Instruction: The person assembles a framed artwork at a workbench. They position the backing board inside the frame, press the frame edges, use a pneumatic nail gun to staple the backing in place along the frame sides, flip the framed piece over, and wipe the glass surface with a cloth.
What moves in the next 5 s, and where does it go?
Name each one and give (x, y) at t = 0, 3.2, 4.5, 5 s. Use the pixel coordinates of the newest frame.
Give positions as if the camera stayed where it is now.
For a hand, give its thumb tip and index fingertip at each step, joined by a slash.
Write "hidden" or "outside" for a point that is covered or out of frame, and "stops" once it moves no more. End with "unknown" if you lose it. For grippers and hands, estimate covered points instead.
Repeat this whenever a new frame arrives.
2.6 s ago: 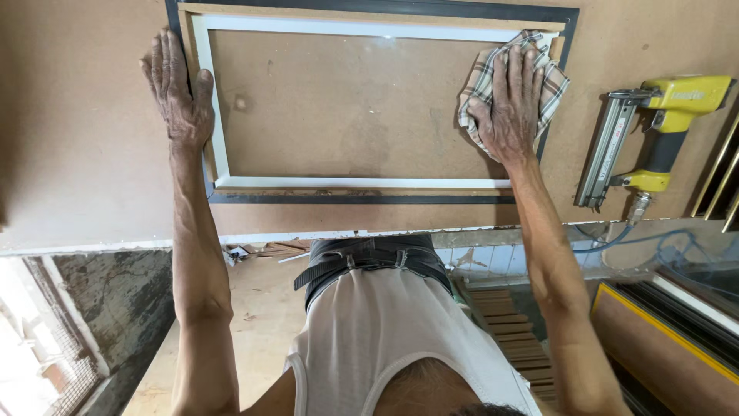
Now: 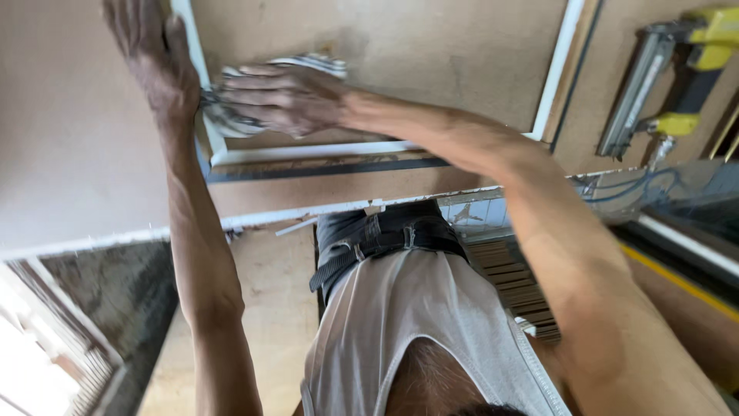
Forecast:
plaid cloth: (263, 95) hidden outside outside
left hand: (167, 1)/outside (221, 62)/(166, 42) unknown
right hand: (263, 106)/(237, 101) (535, 83)/(567, 64) unknown

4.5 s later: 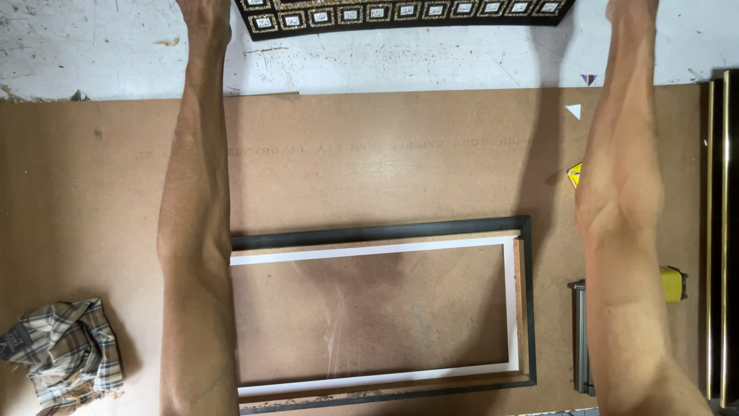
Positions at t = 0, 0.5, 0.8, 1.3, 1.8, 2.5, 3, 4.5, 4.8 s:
backing board with calligraphy artwork: hidden outside (419, 43) (371, 174) (370, 274) (369, 277) (364, 314) (369, 310) (370, 310)

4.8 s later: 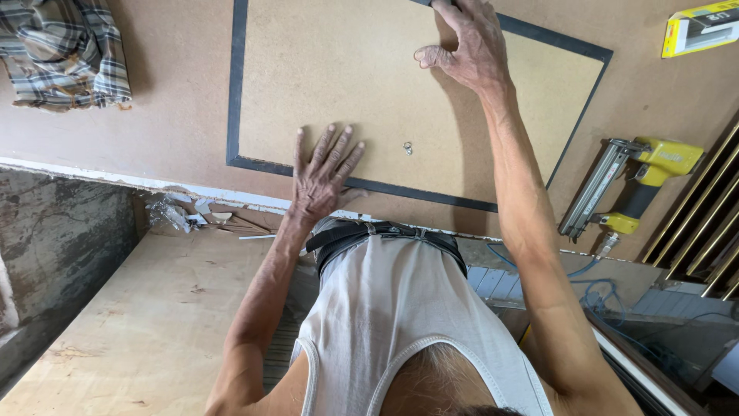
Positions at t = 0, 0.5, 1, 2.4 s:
left hand: (369, 194)/(357, 137) (385, 154)/(379, 107) (461, 45)/(468, 11) (482, 86)/(477, 29)
right hand: (415, 72)/outside (407, 65)/(453, 10) (481, 217)/(522, 194) (483, 206)/(513, 188)

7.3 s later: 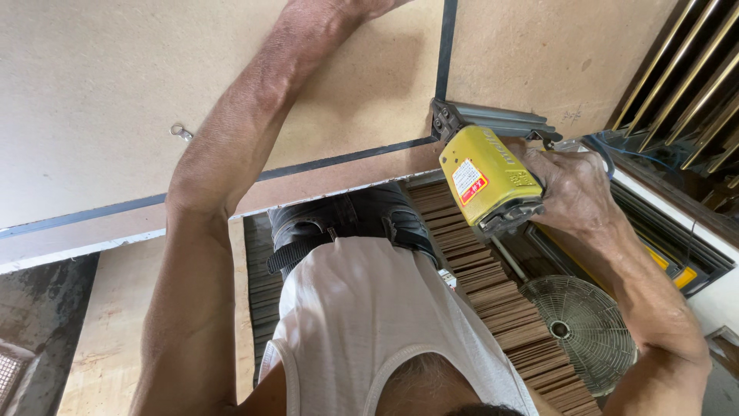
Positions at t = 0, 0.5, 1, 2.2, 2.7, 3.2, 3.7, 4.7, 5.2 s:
yellow pneumatic nail gun: (491, 168) (534, 61) (545, 51) outside outside outside outside outside outside
right hand: (510, 188)/(513, 146) (543, 100)/(567, 57) (543, 112)/(560, 61) outside (493, 7)/outside (323, 2)/outside (331, 7)/outside outside outside

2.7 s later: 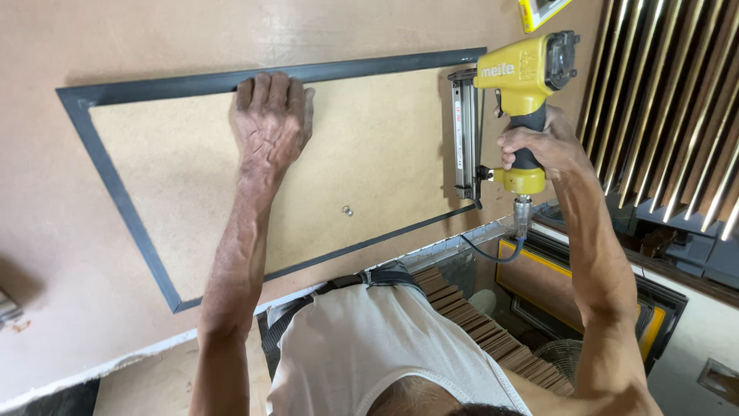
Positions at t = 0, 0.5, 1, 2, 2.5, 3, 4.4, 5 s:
yellow pneumatic nail gun: (510, 104) (436, 103) (441, 102) (288, 93) (288, 91) (275, 117) (411, 200) (442, 206)
left hand: (308, 91)/(293, 86) (208, 132)/(165, 96) (213, 138)/(168, 100) (243, 115)/(195, 73) (243, 118)/(195, 76) (216, 146)/(130, 110) (190, 174)/(148, 155) (211, 216)/(159, 200)
right hand: (503, 141)/(504, 121) (434, 146)/(425, 118) (437, 148)/(431, 117) (304, 149)/(289, 110) (305, 149)/(292, 110) (296, 177)/(274, 133) (411, 238)/(401, 198) (438, 238)/(428, 213)

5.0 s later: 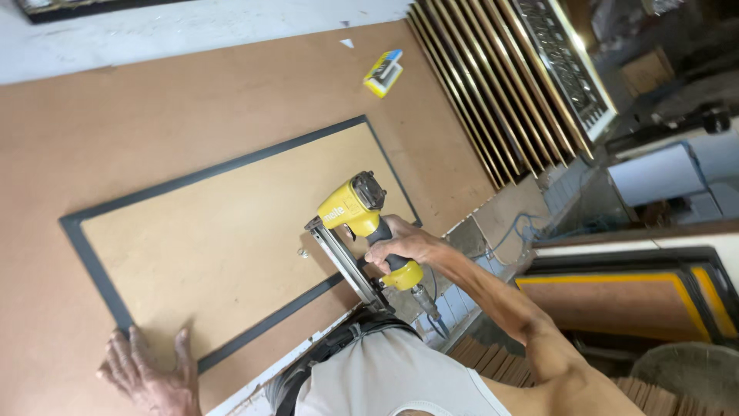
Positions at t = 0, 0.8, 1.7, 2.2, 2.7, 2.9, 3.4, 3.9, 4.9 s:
yellow pneumatic nail gun: (364, 231) (188, 282) (193, 276) (319, 271) (333, 329) (330, 317) (306, 309) (305, 306) (394, 288)
left hand: (184, 331)/(134, 333) (199, 319)/(161, 327) (203, 314)/(168, 320) (231, 331)/(151, 333) unknown
right hand: (371, 257)/(359, 243) (227, 309)/(202, 292) (234, 305)/(216, 285) (344, 302)/(321, 284) (359, 357)/(359, 345) (347, 349)/(351, 341) (321, 353)/(307, 324) (318, 352)/(305, 326) (405, 321)/(406, 318)

